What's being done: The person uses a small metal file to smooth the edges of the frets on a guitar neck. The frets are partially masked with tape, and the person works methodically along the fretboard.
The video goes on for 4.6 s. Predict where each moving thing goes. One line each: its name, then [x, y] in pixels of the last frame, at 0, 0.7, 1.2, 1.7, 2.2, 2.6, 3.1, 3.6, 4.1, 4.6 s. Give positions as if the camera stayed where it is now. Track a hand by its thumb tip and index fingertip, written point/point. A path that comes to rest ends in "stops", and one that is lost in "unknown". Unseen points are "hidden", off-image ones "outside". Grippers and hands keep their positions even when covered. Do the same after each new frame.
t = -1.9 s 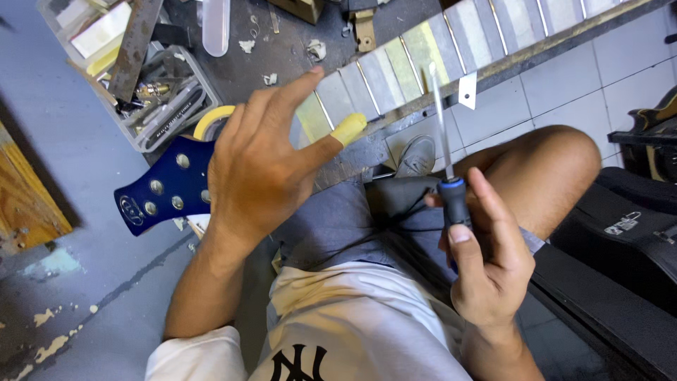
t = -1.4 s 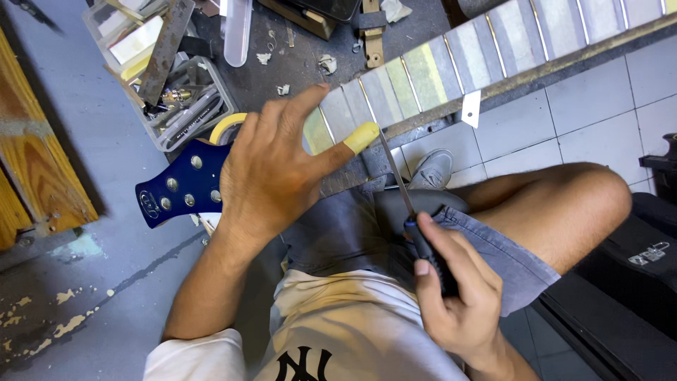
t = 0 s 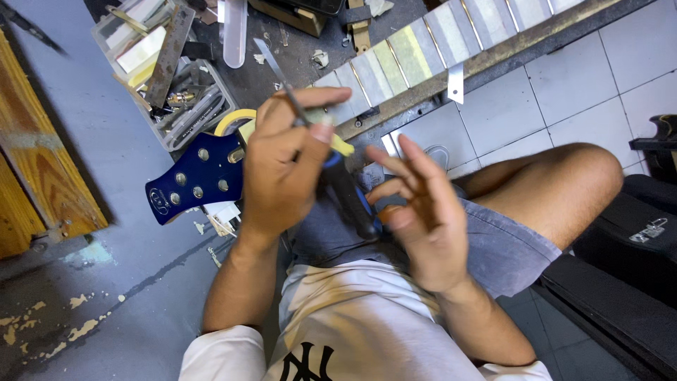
small metal file with black and blue handle: [320, 142] [296, 181] [368, 222] [373, 232] [373, 222] [365, 214] [336, 208] [305, 207] [312, 185] [308, 204]
left hand: [326, 127]/[329, 164] [309, 178]/[336, 186] [416, 228]/[426, 217] [421, 231]/[435, 227] [431, 223]/[439, 206] [421, 221]/[406, 203] [354, 191]/[368, 198] [323, 195]/[336, 201] [329, 175]/[342, 183] [323, 193]/[335, 198]
right hand: [395, 210]/[405, 141] [498, 192]/[470, 143] [514, 253]/[524, 176] [512, 275]/[530, 192] [487, 253]/[494, 189] [420, 185]/[414, 215] [408, 190]/[390, 166] [388, 156]/[353, 149] [376, 156]/[356, 165] [388, 143]/[369, 128]

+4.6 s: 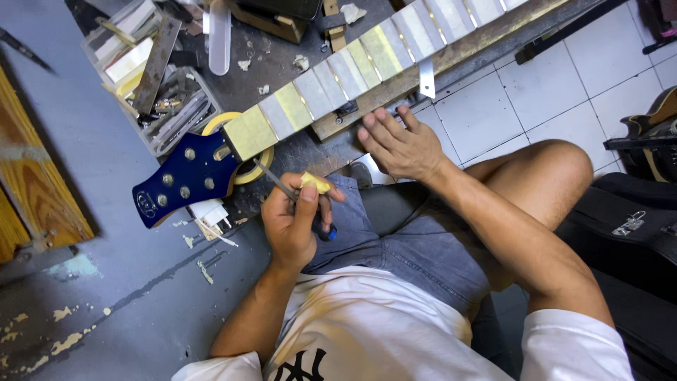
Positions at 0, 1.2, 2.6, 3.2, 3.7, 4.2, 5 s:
small metal file with black and blue handle: [294, 198] [316, 204] [330, 228] [430, 175] [404, 148] [406, 143] [406, 138]
left hand: [309, 186]/[321, 192] [337, 199]/[340, 193] [349, 219]/[356, 214] [337, 155]/[326, 145] [335, 115]/[344, 107] [326, 112]/[364, 82] [327, 110]/[361, 84]
right hand: [372, 145]/[353, 130] [390, 174]/[411, 184] [369, 253]/[358, 215] [434, 218]/[448, 169] [416, 193]/[419, 150] [416, 187]/[411, 149] [422, 184]/[412, 143]

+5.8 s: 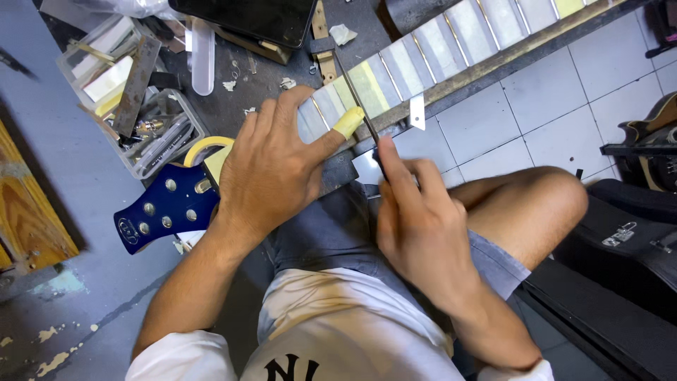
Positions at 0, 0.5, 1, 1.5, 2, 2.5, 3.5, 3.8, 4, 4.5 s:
small metal file with black and blue handle: [376, 139] [382, 165] [383, 149] [384, 152] [389, 168] [388, 159] [393, 175] [445, 167] [448, 198] [331, 223]
left hand: [315, 148]/[345, 127] [321, 152]/[333, 143] [311, 156]/[347, 129] [305, 159]/[345, 133] [310, 153]/[336, 140] [314, 155]/[340, 141] [306, 151]/[346, 136] [286, 153]/[277, 149] [260, 175]/[246, 174] [260, 175]/[263, 179]
right hand: [390, 189]/[388, 140] [398, 216]/[392, 169] [394, 203]/[393, 153] [394, 203]/[395, 154] [402, 211]/[398, 173] [400, 211]/[402, 166] [408, 223]/[401, 179] [446, 209]/[465, 165] [445, 242]/[472, 201] [348, 267]/[340, 233]

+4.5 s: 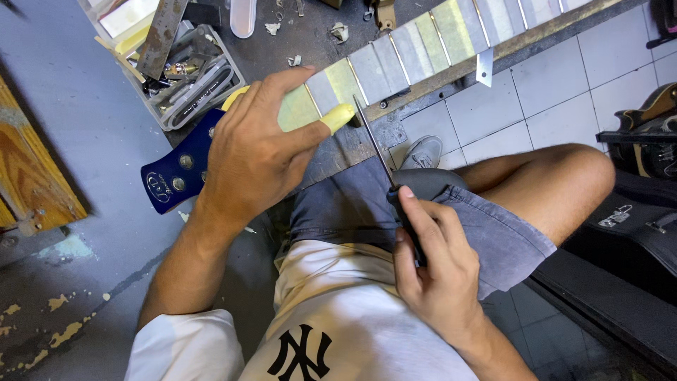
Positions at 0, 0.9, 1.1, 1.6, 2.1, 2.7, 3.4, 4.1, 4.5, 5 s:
small metal file with black and blue handle: [391, 183] [383, 143] [381, 136] [383, 125] [395, 174] [399, 133] [396, 182] [387, 145] [399, 126] [398, 184]
left hand: [319, 127]/[324, 131] [305, 130]/[348, 105] [302, 136]/[348, 110] [296, 138]/[349, 104] [303, 126]/[352, 107] [317, 122]/[323, 127] [302, 120]/[349, 116] [319, 121]/[338, 126] [315, 120]/[330, 131] [302, 121]/[352, 109]
right hand: [407, 231]/[405, 193] [401, 198]/[396, 150] [398, 195]/[395, 143] [397, 172]/[399, 124] [406, 216]/[408, 180] [416, 178]/[418, 134] [409, 227]/[407, 195] [402, 192]/[407, 146] [409, 172]/[419, 129] [405, 240]/[401, 195]

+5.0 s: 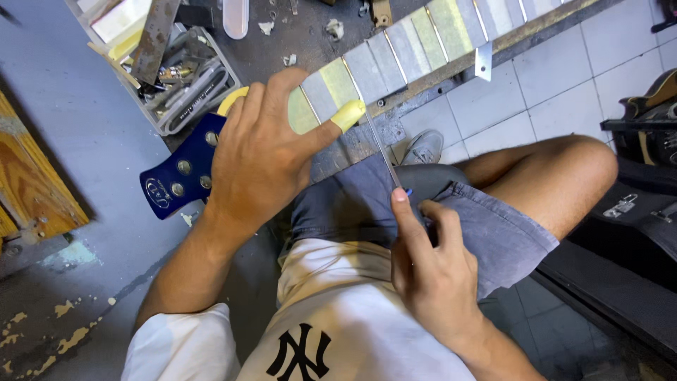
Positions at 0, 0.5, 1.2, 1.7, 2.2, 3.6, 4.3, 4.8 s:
small metal file with black and blue handle: [398, 184] [387, 163] [360, 104] [382, 151] [394, 172] [380, 134] [396, 175] [399, 183]
left hand: [299, 124]/[348, 112] [295, 138]/[346, 114] [299, 127]/[345, 101] [296, 130]/[345, 114] [303, 131]/[344, 112] [303, 128]/[341, 121] [298, 127]/[348, 107] [294, 135]/[346, 110]
right hand: [406, 240]/[401, 196] [399, 235]/[393, 171] [378, 182]/[362, 112] [393, 215]/[391, 157] [408, 219]/[400, 181] [393, 179]/[393, 132] [413, 223]/[417, 188] [413, 226]/[414, 202]

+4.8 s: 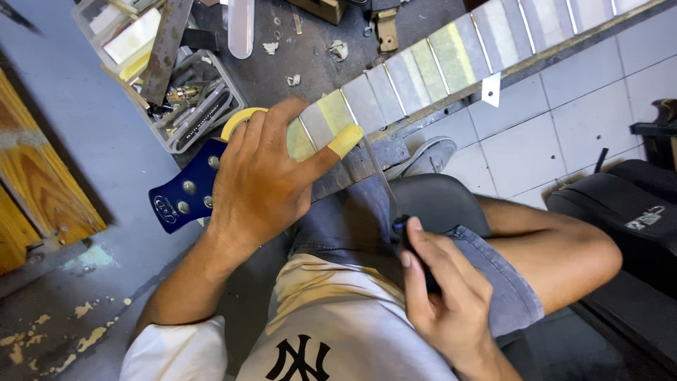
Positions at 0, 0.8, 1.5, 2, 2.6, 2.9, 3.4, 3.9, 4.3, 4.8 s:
small metal file with black and blue handle: [397, 212] [392, 205] [389, 158] [391, 208] [377, 173] [382, 194] [377, 176] [400, 187] [356, 207] [326, 169]
left hand: [296, 157]/[346, 135] [299, 155]/[339, 147] [305, 149]/[317, 155] [298, 155]/[332, 146] [301, 156]/[333, 144] [307, 152]/[330, 148] [305, 150]/[331, 143] [315, 160]/[296, 159] [295, 171]/[287, 173] [273, 166]/[297, 170]
right hand: [409, 256]/[411, 232] [409, 253]/[410, 219] [414, 200]/[401, 168] [402, 253]/[400, 224] [390, 216]/[388, 174] [396, 238]/[397, 199] [393, 220]/[394, 178] [422, 229]/[422, 189] [378, 251]/[377, 209] [344, 222]/[337, 175]

